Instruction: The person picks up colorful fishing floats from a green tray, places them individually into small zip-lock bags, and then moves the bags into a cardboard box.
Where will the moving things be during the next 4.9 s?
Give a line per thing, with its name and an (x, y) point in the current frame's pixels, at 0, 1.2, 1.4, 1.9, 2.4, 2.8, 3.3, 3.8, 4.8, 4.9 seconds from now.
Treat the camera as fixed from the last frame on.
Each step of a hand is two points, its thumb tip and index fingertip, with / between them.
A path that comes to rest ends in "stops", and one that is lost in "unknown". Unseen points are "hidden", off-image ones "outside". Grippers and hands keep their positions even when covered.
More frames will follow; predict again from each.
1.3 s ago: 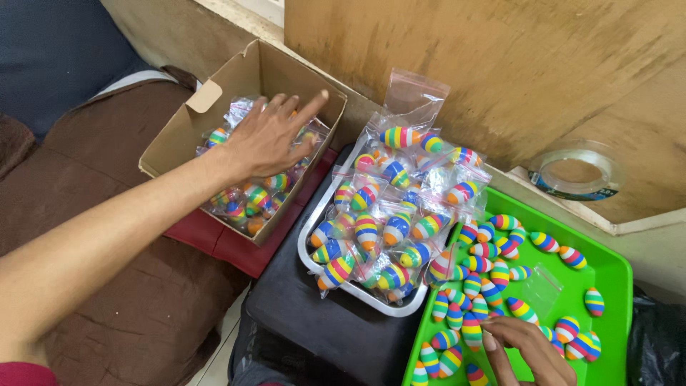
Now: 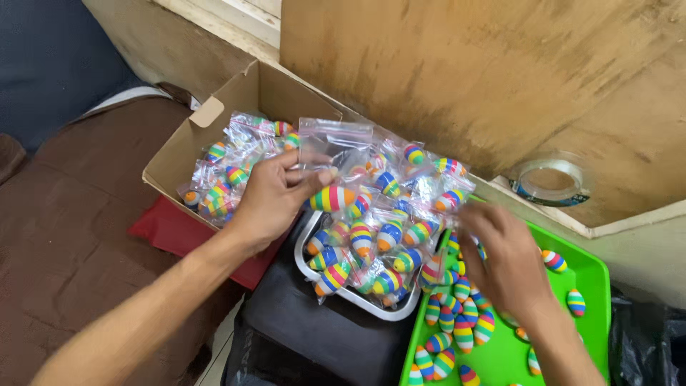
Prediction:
bagged striped fishing float: (333, 188) (339, 208) (322, 192) (218, 164) (209, 166) (201, 168) (192, 171) stops
bagged striped fishing float: (333, 278) (333, 278) (333, 278) (333, 278) (333, 278) (333, 278) (339, 276) (304, 282) (310, 295) (302, 287)
bagged striped fishing float: (385, 281) (385, 281) (385, 281) (385, 281) (385, 281) (385, 281) (385, 281) (371, 282) (343, 284) (336, 290)
left hand: (333, 172)/(331, 158) (350, 230)/(347, 187) (332, 212)/(325, 170) (225, 172)/(208, 145) (194, 180)/(206, 181) (261, 178)/(252, 176) (340, 295)/(340, 260) (314, 298)/(312, 269) (310, 275)/(313, 269) (323, 287)/(314, 267)
right hand: (458, 224)/(454, 217) (355, 193)/(352, 185) (364, 194)/(367, 170) (434, 273)/(437, 249) (467, 310)/(471, 292) (477, 328)/(481, 307) (413, 309)/(417, 285) (356, 252)/(351, 223) (336, 306)/(335, 302) (331, 314)/(328, 308)

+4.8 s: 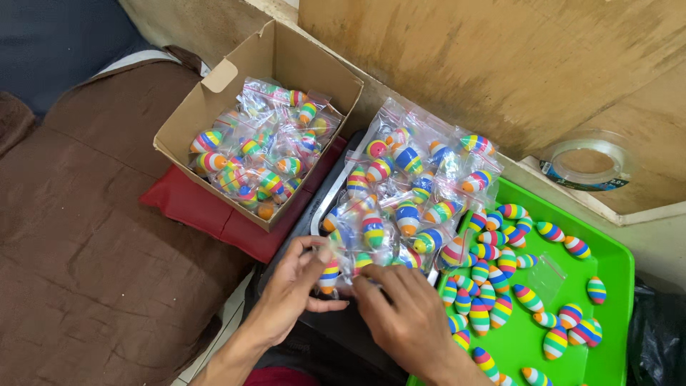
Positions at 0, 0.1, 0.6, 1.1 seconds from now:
bagged striped fishing float: (328, 273) (319, 265) (311, 270) (262, 165)
bagged striped fishing float: (362, 265) (355, 271) (352, 287) (302, 175)
left hand: (330, 254)/(331, 248) (343, 266)/(333, 246) (342, 274)/(336, 252) (287, 173)/(284, 141)
right hand: (358, 287)/(357, 283) (352, 295)/(349, 289) (351, 255)/(360, 224) (376, 216)/(383, 183)

